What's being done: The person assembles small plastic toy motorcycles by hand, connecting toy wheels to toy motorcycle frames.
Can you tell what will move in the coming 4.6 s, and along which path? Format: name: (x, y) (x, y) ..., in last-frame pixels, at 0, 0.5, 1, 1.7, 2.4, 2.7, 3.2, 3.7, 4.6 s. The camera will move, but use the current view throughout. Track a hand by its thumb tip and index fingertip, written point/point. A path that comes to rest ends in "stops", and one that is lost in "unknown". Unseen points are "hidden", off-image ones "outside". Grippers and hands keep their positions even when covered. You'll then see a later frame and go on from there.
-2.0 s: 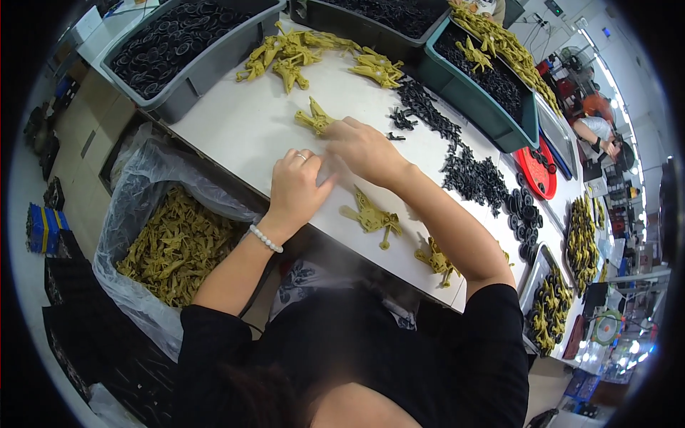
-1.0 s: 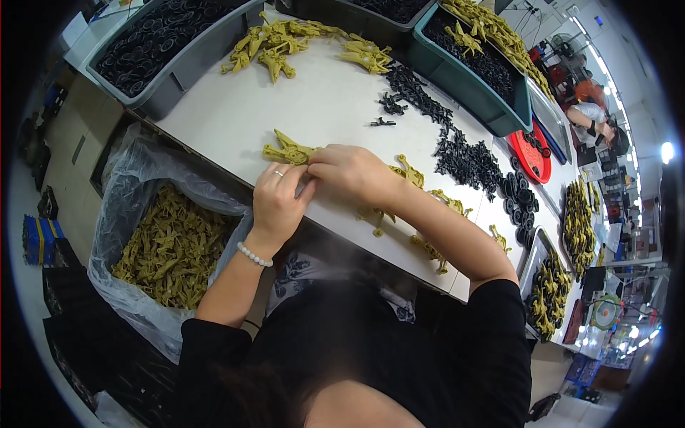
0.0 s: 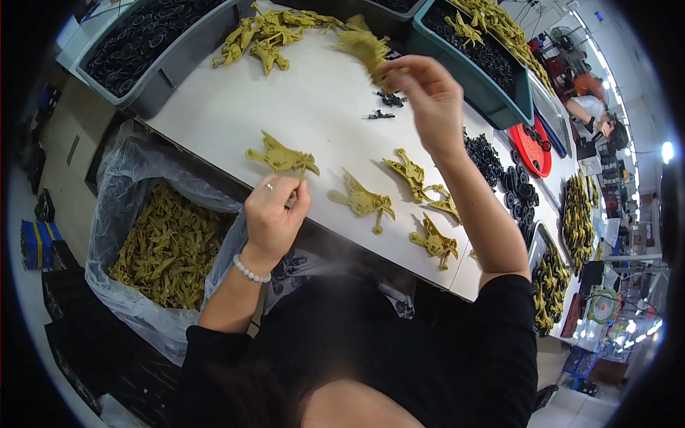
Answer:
yellow motorcycle frame half: (364, 200) (364, 200) (364, 200) (364, 200) (364, 200) (364, 200) (364, 200) (389, 210) (380, 204)
yellow motorcycle frame half: (283, 157) (294, 163) (294, 163) (294, 163) (294, 163) (294, 163) (317, 173) (352, 188) (335, 177)
yellow motorcycle frame half: (366, 51) (342, 134) (349, 149) (349, 149) (349, 149) (349, 149) (349, 149) (363, 148) hidden
yellow motorcycle frame half: (268, 55) (268, 55) (263, 70) (239, 112) (229, 119) (237, 124) (280, 153) (281, 149) (284, 155)
yellow motorcycle frame half: (270, 52) (270, 52) (265, 67) (236, 105) (272, 72) (280, 114) (280, 114) (302, 122) hidden
yellow motorcycle frame half: hidden hidden hidden hidden hidden hidden (275, 32) (278, 45) (219, 120)
yellow motorcycle frame half: hidden hidden hidden hidden hidden hidden (278, 28) (282, 39) (221, 98)
left hand: (304, 184)/(297, 193) (309, 149)/(293, 148) (260, 68)/(258, 61) (262, 142)/(254, 133) (249, 138)/(240, 136) (252, 145)/(234, 131) (301, 172)/(288, 108) (356, 209)/(350, 148) (244, 139)/(235, 139)
right hand: (387, 81)/(382, 70) (374, 145)/(367, 140) (354, 116)/(355, 115) (275, 126)/(263, 125) (306, 72)/(304, 73) (318, 98)/(323, 98) (290, 46)/(278, 43) (307, 50)/(298, 48) (246, 102)/(245, 98)

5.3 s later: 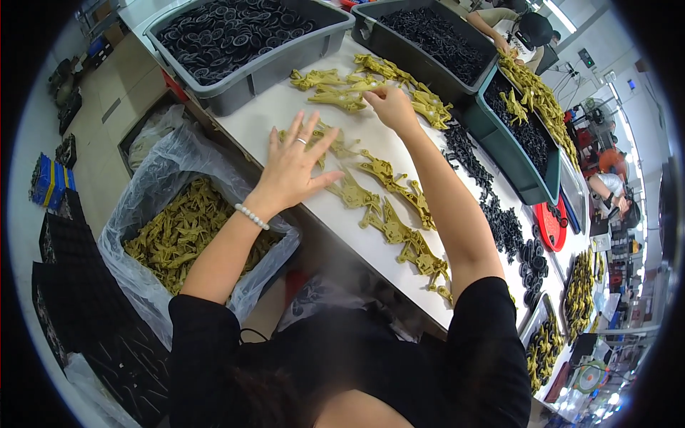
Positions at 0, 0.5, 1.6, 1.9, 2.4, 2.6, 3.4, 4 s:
yellow motorcycle frame half: (291, 141) (313, 160) (321, 160) stops
yellow motorcycle frame half: (334, 143) (351, 152) stops
yellow motorcycle frame half: (340, 101) (330, 98) (279, 117) (274, 122) (282, 124) stops
yellow motorcycle frame half: (345, 97) (334, 94) (305, 79) (300, 107) (308, 108) stops
left hand: (339, 175)/(333, 131) (368, 190)/(353, 148) (291, 140)/(286, 135) (295, 143)/(283, 139) (292, 149)/(290, 137) (390, 226)/(397, 201) (457, 319)/(482, 284) (479, 327)/(487, 311)
right hand: (364, 94)/(369, 100) (344, 87)/(352, 87) (312, 96)/(310, 92) (316, 101)/(315, 100) (496, 191)/(495, 181) (531, 284)/(533, 278) (508, 283)/(514, 274) (519, 279)/(522, 275)

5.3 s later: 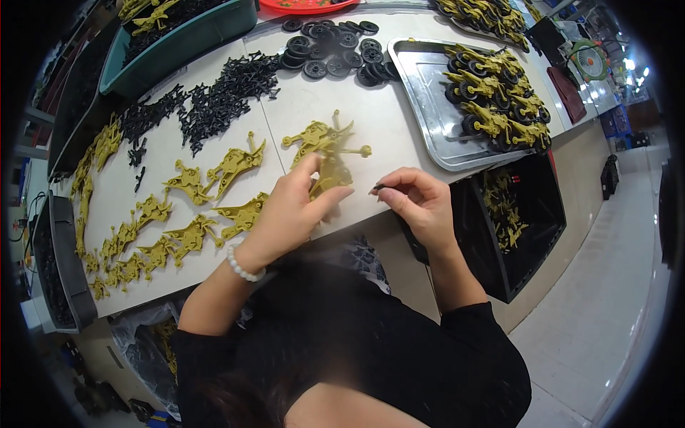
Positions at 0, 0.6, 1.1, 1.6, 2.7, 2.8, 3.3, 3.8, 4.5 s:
yellow motorcycle frame half: (330, 177) (298, 197) (294, 199) (242, 206) (218, 237) (230, 234) (256, 235) (261, 236) (269, 242)
small black kickstand: (376, 189) (327, 196) (319, 199) (275, 202) (255, 250) (268, 253) hidden hidden hidden
black toy handlebar: hidden hidden hidden hidden (199, 157) (224, 182) (254, 209) (257, 216) (278, 216)
left hand: (349, 195)/(336, 185) (302, 193)/(318, 199) (303, 198)/(312, 202) (248, 205)/(264, 197) (228, 244)/(247, 234) (241, 243)/(260, 235) (265, 244)/(280, 238) (268, 245)/(276, 245) (273, 248)/(280, 245)
right hand: (381, 194)/(380, 184) (336, 199)/(334, 193) (330, 202)/(329, 200) (300, 90)/(300, 83) (193, 149)/(203, 157) (216, 178)/(229, 183) (256, 195)/(260, 192) (267, 199)/(263, 199) (289, 226)/(288, 212)

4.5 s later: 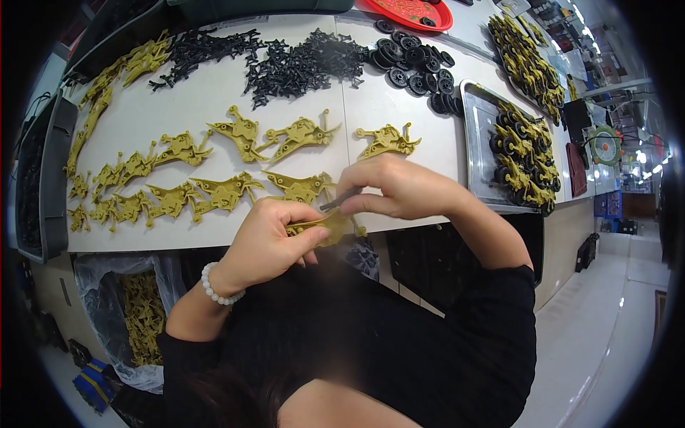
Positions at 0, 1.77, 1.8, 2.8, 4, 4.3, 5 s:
yellow motorcycle frame half: (332, 225) (331, 192) (333, 192) (337, 184) (330, 192) (328, 202) (339, 188)
yellow motorcycle frame half: (387, 140) (387, 140) (387, 140) (387, 140) (401, 186) (346, 208) (343, 192)
black toy handlebar: (336, 201) (320, 162) (322, 162) (329, 156) (321, 162) (339, 164) (330, 159)
black spoked toy wheel: hidden (387, 170) (387, 175) (379, 163) (368, 171) (371, 172) (378, 174)
left hand: (326, 231)/(328, 230) (323, 202)/(335, 179) (324, 202)/(335, 179) (322, 183)/(343, 167) (298, 168)/(334, 174) (304, 163)/(353, 177) (327, 194)/(341, 178)
right hand: (347, 214)/(346, 201) (395, 180)/(385, 145) (393, 192)/(380, 160) (348, 252)/(330, 221) (417, 181)/(397, 159) (362, 206)/(347, 195) (383, 182)/(387, 152)

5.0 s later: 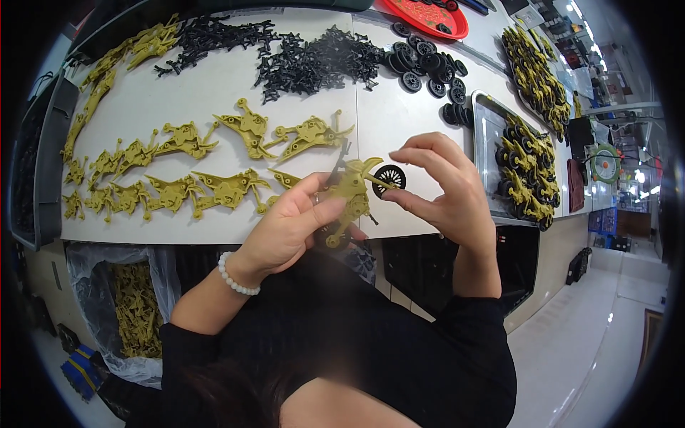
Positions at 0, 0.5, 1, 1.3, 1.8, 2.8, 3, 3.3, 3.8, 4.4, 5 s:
yellow motorcycle frame half: (349, 193) (351, 193) (355, 207) (356, 211) (338, 183) (392, 203) (481, 176) (524, 173) hidden hidden hidden
yellow motorcycle frame half: (351, 196) (352, 195) (357, 210) (358, 215) (338, 185) (393, 206) (483, 179) (524, 175) hidden hidden hidden
yellow motorcycle frame half: (287, 180) (287, 180) (287, 180) (287, 180) (287, 180) (287, 180) (287, 180) (287, 180) (314, 191) (321, 191) (327, 195)
black toy handlebar: (341, 162) (344, 163) (365, 179) (366, 188) (318, 157) (386, 184) hidden hidden hidden hidden hidden
black spoked toy wheel: (390, 181) (386, 182) (402, 191) (402, 204) (382, 171) (432, 211) hidden hidden hidden hidden hidden
black spoked toy wheel: (332, 238) (336, 236) (335, 232) (334, 230) (333, 226) (436, 188) (450, 182) hidden hidden hidden hidden
small black kickstand: hidden hidden hidden hidden hidden hidden hidden hidden hidden (378, 91) (359, 198)
left hand: (336, 198)/(350, 181) (346, 207)/(352, 183) (357, 226)/(362, 195) (351, 229)/(356, 208) (336, 199)/(350, 188) (383, 222)/(385, 211) (401, 220)/(400, 169) (332, 201)/(338, 165) (296, 203)/(300, 164) (342, 199)/(332, 192) (342, 205)/(349, 191)
right hand: (393, 190)/(401, 159) (391, 188)/(396, 182) (372, 205)/(382, 174) (364, 221)/(375, 199) (392, 198)/(378, 176) (407, 224)/(411, 184) (500, 184)/(510, 166) (542, 175)/(545, 169) (429, 144)/(431, 133) (374, 98)/(383, 94) (366, 207)/(364, 197)

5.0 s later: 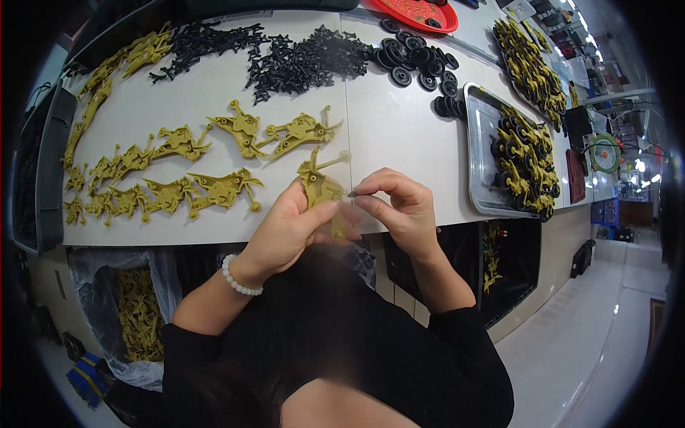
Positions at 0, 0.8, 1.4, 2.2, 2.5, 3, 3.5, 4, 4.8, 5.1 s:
yellow motorcycle frame half: (319, 190) (328, 186) (319, 195) (325, 201) (322, 199) (320, 191) (346, 196) (326, 192) (344, 190) (349, 188)
small black kickstand: (352, 194) (350, 194) (343, 202) (348, 210) (348, 210) (346, 201) (359, 212) (356, 213) stops
black spoked toy wheel: (400, 77) (400, 77) (400, 77) (357, 173) (357, 174) (352, 166) (381, 187) (375, 210) stops
black spoked toy wheel: hidden hidden hidden (430, 80) (430, 80) (430, 80) (406, 91) (341, 207) (317, 206) (322, 204)
left hand: (334, 201)/(342, 187) (338, 189)/(343, 181) (306, 174)/(338, 189) (307, 173)/(345, 194) (305, 173)/(341, 186) (302, 162)/(340, 181) (353, 179)/(348, 198) (329, 169)/(327, 164) (150, 79)/(148, 70) (160, 79)/(163, 67)
right hand: (359, 203)/(356, 192) (359, 200)/(356, 191) (398, 103)/(404, 90) (366, 190)/(353, 154) (392, 90)/(393, 59) (405, 71)/(403, 55) (403, 97)/(405, 74) (356, 221)/(338, 186) (366, 203)/(359, 170) (383, 195)/(381, 169)

